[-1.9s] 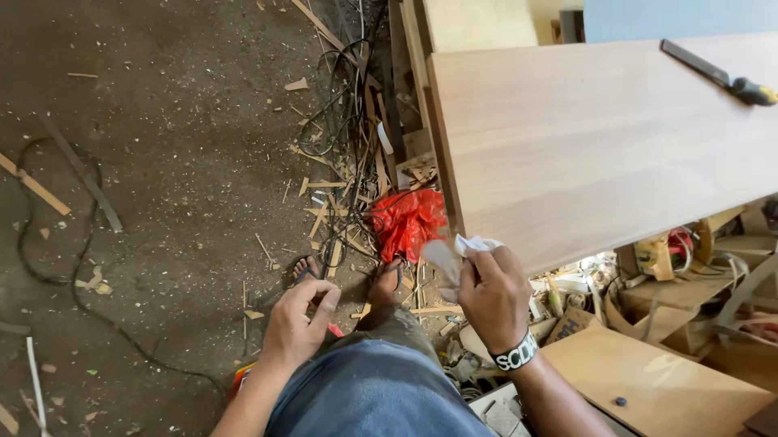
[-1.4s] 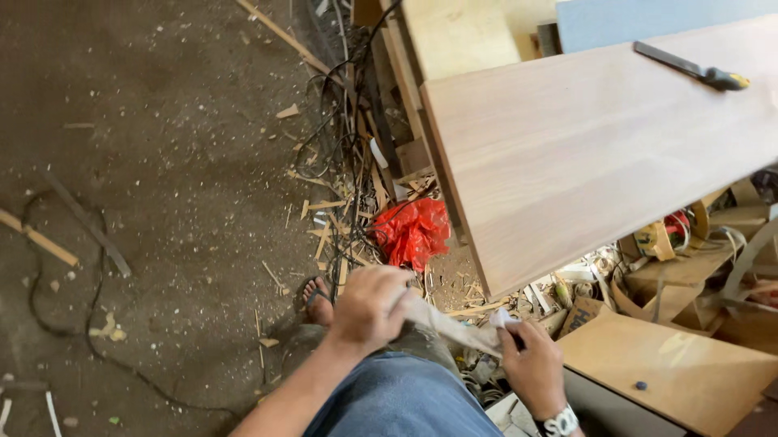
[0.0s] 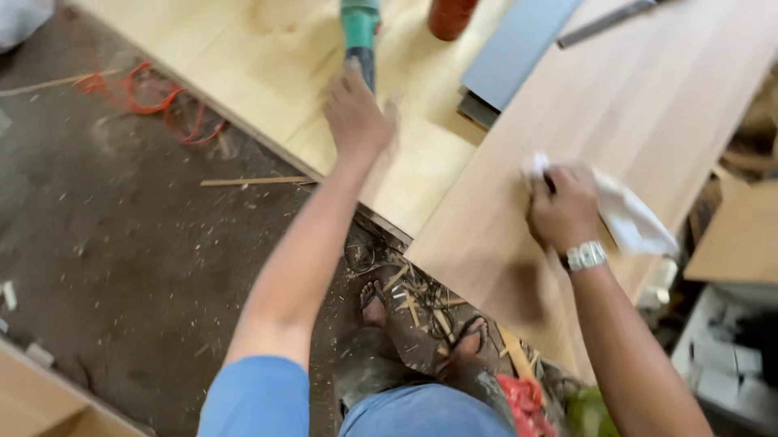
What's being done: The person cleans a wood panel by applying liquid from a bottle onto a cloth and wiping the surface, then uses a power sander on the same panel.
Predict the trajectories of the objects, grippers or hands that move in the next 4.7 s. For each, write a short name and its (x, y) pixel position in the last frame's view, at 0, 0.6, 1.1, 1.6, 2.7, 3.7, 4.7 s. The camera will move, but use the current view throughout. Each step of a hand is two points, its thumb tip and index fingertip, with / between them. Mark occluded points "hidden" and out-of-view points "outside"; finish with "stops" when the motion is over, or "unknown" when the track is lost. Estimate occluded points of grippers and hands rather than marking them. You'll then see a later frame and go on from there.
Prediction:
white cloth rag: (611, 206) (564, 123) stops
green power sander: (360, 27) (343, 73) (402, 433) outside (375, 343) (366, 314) (421, 344)
left hand: (395, 95)/(348, 62) (353, 117)/(352, 95) outside/(417, 406) outside (453, 204)/(475, 187) (454, 213)/(483, 190) (451, 212)/(482, 186)
right hand: (538, 177)/(547, 190) (536, 367)/(558, 337) (402, 426)/(459, 337) outside (348, 338)/(411, 359) (341, 315)/(397, 335) (388, 339)/(447, 362)

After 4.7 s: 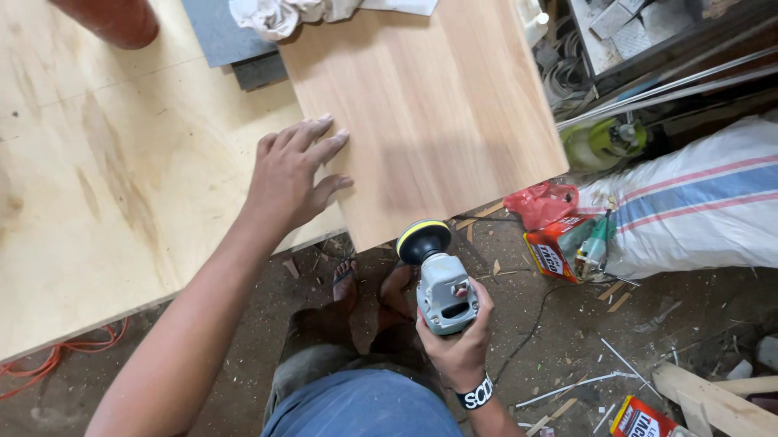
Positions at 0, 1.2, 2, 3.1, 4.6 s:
green power sander: (445, 301) (595, 245) (407, 332) (496, 285) (463, 292)
left hand: (349, 182)/(345, 136) (341, 187)/(337, 143) (347, 178)/(353, 136) (347, 182)/(347, 140) (335, 174)/(347, 141)
right hand: (421, 313)/(473, 280) (562, 258)/(619, 228) (383, 350)/(432, 308) (469, 303)/(521, 263) (435, 305)/(492, 273)

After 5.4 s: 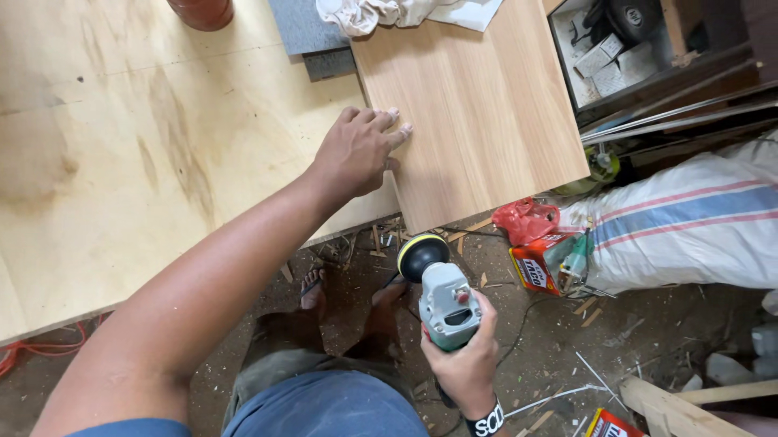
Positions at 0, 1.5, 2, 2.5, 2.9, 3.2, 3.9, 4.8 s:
white cloth rag: (407, 12) (407, 12) (407, 12) (407, 12) (407, 12) (407, 12) outside (606, 289)
green power sander: (447, 312) (632, 238) (583, 246) (449, 292) (421, 308) (380, 276) (155, 179) (166, 192)
left hand: (397, 162)/(408, 129) (376, 170)/(394, 136) (392, 168)/(403, 134) (381, 149)/(400, 133) (224, 229)/(205, 219) (371, 369)/(371, 276) (203, 222)/(145, 217) (490, 208)/(489, 212)
right hand: (424, 330)/(474, 291) (599, 252)/(651, 227) (551, 256)/(603, 235) (424, 307)/(474, 273) (393, 331)/(447, 285) (357, 296)/(407, 238) (358, 40)/(355, 25) (637, 274)/(637, 264)

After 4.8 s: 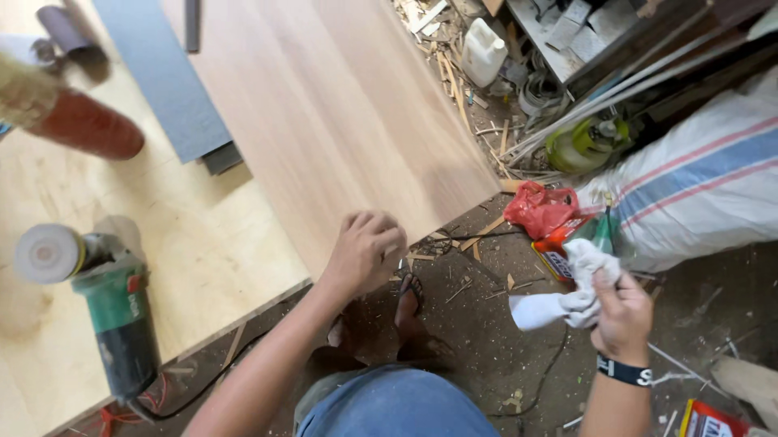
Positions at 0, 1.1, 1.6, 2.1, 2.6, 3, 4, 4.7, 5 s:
white cloth rag: (574, 291) (338, 280) (361, 281) (378, 272) (346, 279) (394, 269) (551, 252) (484, 214) (473, 216)
left hand: (400, 247)/(399, 251) (296, 314)/(285, 305) (271, 336)/(267, 324) (291, 261)/(305, 244) (286, 265)/(312, 249) (283, 268)/(310, 249) (484, 208)/(478, 196) (463, 206)/(462, 202) (459, 200)/(455, 201)
right hand: (598, 272)/(600, 259) (351, 290)/(343, 290) (364, 283)/(373, 279) (389, 266)/(390, 265) (355, 291)/(366, 288) (402, 263)/(398, 260) (555, 248)/(574, 234) (495, 212)/(489, 206) (483, 206)/(480, 206)

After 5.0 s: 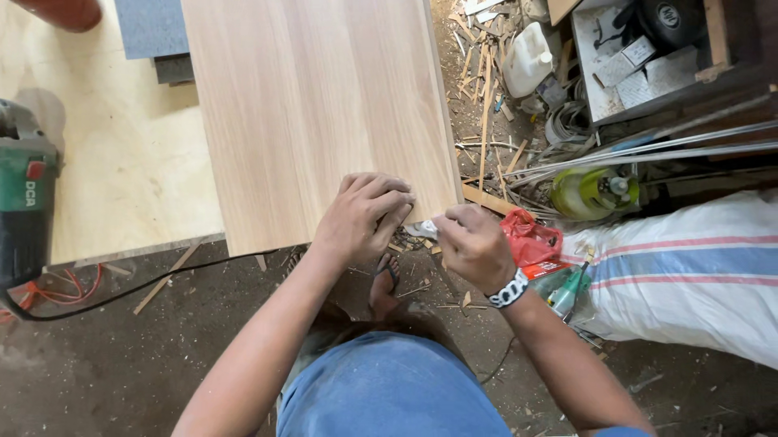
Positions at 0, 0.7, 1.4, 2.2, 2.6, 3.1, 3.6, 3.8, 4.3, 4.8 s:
white cloth rag: (423, 228) (444, 225) (539, 202) (449, 239) (426, 271) (443, 265) (444, 290) (428, 303) (478, 194) (438, 234)
left hand: (409, 207)/(407, 206) (411, 210)/(408, 209) (443, 219)/(447, 205) (430, 224)/(435, 207) (430, 268)/(434, 242) (426, 271)/(419, 267) (421, 301)/(427, 296) (427, 284)/(425, 277) (391, 192)/(377, 172) (387, 196)/(375, 178)
right hand: (439, 222)/(435, 220) (460, 217)/(459, 223) (529, 239)/(531, 231) (466, 234)/(464, 226) (438, 259)/(430, 260) (464, 259)/(463, 251) (435, 317)/(424, 261) (447, 291)/(433, 285) (456, 219)/(448, 221) (456, 222)/(450, 224)

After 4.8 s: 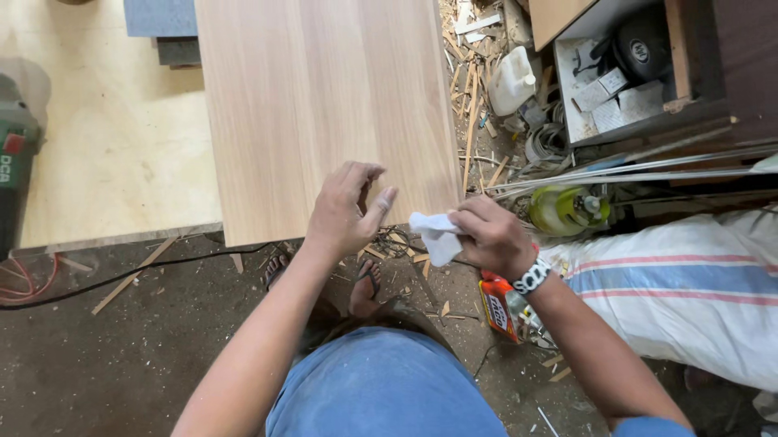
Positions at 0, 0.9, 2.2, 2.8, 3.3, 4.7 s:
white cloth rag: (438, 234) (450, 297) (443, 237) (437, 228) (494, 238) (270, 264)
left hand: (394, 192)/(382, 174) (450, 224)/(455, 214) (423, 180)/(417, 163) (424, 184)/(415, 165) (453, 222)/(458, 214) (221, 253)/(218, 253)
right hand: (455, 224)/(451, 224) (452, 303)/(457, 271) (451, 229)/(450, 228) (443, 227)/(448, 232) (499, 245)/(497, 236) (289, 250)/(279, 241)

